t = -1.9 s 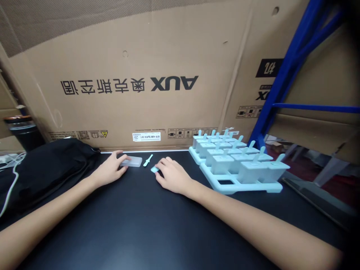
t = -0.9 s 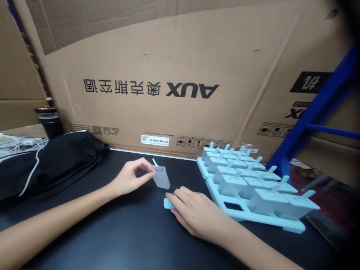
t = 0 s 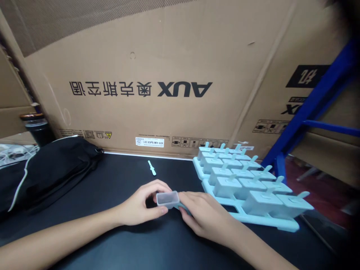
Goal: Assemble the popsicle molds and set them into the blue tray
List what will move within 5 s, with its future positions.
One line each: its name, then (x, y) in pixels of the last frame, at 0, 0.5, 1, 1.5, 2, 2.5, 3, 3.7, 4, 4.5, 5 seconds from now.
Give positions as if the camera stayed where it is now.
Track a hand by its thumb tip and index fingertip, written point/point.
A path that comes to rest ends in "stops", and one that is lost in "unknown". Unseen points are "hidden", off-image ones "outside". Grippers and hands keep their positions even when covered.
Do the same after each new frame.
translucent popsicle cup: (168, 200) (164, 198) (157, 191) (158, 192) (163, 192) (163, 195) (163, 195) (163, 196) (160, 200) (157, 208) (154, 217)
blue slotted mold lid: (182, 205) (181, 195) (178, 198) (178, 199) (182, 206) (185, 220) (181, 222) (177, 208) (177, 200) (165, 215) (166, 219)
left hand: (167, 210)/(171, 197) (165, 207)/(160, 198) (162, 193)/(156, 191) (163, 199)/(157, 194) (169, 199)/(165, 192) (169, 202)/(170, 195) (168, 205)/(170, 197) (168, 206)/(170, 198) (168, 209)/(170, 197) (158, 220)/(175, 209) (162, 223)/(171, 218)
right hand: (183, 207)/(179, 208) (184, 196)/(177, 193) (185, 200)/(178, 201) (187, 199)/(180, 202) (196, 207)/(193, 211) (206, 226)/(193, 224) (195, 222)/(190, 227) (184, 208)/(183, 215) (180, 197)/(182, 194) (165, 218)/(171, 206) (176, 197)/(168, 194)

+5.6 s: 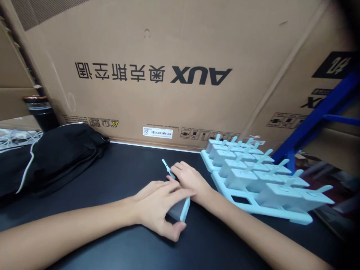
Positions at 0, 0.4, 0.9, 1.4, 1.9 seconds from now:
translucent popsicle cup: (177, 210) (174, 208) (164, 204) (174, 208) (239, 202)
blue slotted mold lid: (185, 210) (182, 208) (178, 205) (185, 205) (256, 193)
blue popsicle stick: (168, 169) (190, 185) (206, 186) (193, 198) (265, 184)
left hand: (182, 229)/(195, 193) (185, 224)/(187, 200) (183, 225)/(190, 205) (180, 227)/(186, 203) (196, 237)/(200, 229)
right hand: (170, 175)/(173, 178) (199, 191)/(195, 189) (222, 190)/(210, 187) (199, 208)/(188, 203) (259, 201)/(244, 188)

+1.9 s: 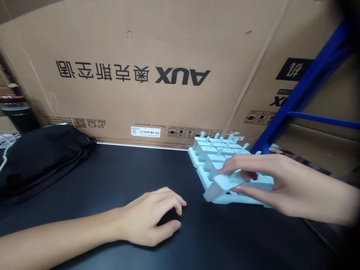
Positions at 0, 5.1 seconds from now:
left hand: (177, 228)/(180, 220) (213, 203)/(202, 171)

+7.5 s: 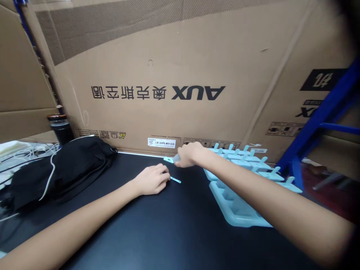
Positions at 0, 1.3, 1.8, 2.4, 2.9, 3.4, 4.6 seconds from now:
blue popsicle stick: (174, 179) (167, 165) (167, 165) (166, 168) hidden hidden hidden
translucent popsicle cup: (272, 209) (272, 209) (269, 208) (269, 172) (178, 160) (168, 172) (189, 160)
blue slotted mold lid: (276, 199) (276, 199) (272, 198) (286, 154) (203, 162) (169, 166) (169, 166)
blue popsicle stick: (284, 187) (284, 187) (281, 187) (297, 140) (168, 171) hidden (169, 170)
left hand: (166, 181)/(168, 181) (133, 163)/(135, 158) (159, 166)/(162, 160) (165, 168)/(168, 162) (166, 169)/(167, 164) (163, 168)/(165, 166) (169, 172)/(170, 169)

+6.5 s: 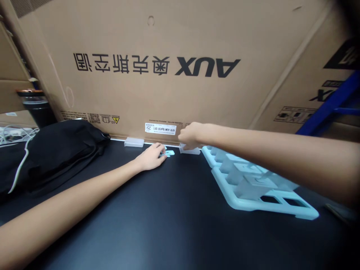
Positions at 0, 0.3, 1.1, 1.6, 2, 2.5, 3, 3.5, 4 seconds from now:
translucent popsicle cup: (250, 191) (250, 191) (248, 187) (244, 185) (245, 186) (248, 185) (268, 183) (174, 142) (168, 136)
blue slotted mold lid: (260, 181) (258, 180) (254, 176) (249, 175) (250, 176) (253, 175) (262, 166) hidden hidden
blue popsicle stick: hidden hidden (258, 169) (254, 168) (255, 169) (259, 168) (269, 153) (164, 146) hidden
left hand: (167, 155)/(164, 154) (167, 155)/(164, 154) (165, 155)/(163, 155) (154, 156)/(156, 156) (156, 152)/(155, 153) (159, 148)/(158, 149) (166, 156)/(162, 153) (166, 158)/(159, 149) (166, 159)/(161, 153)

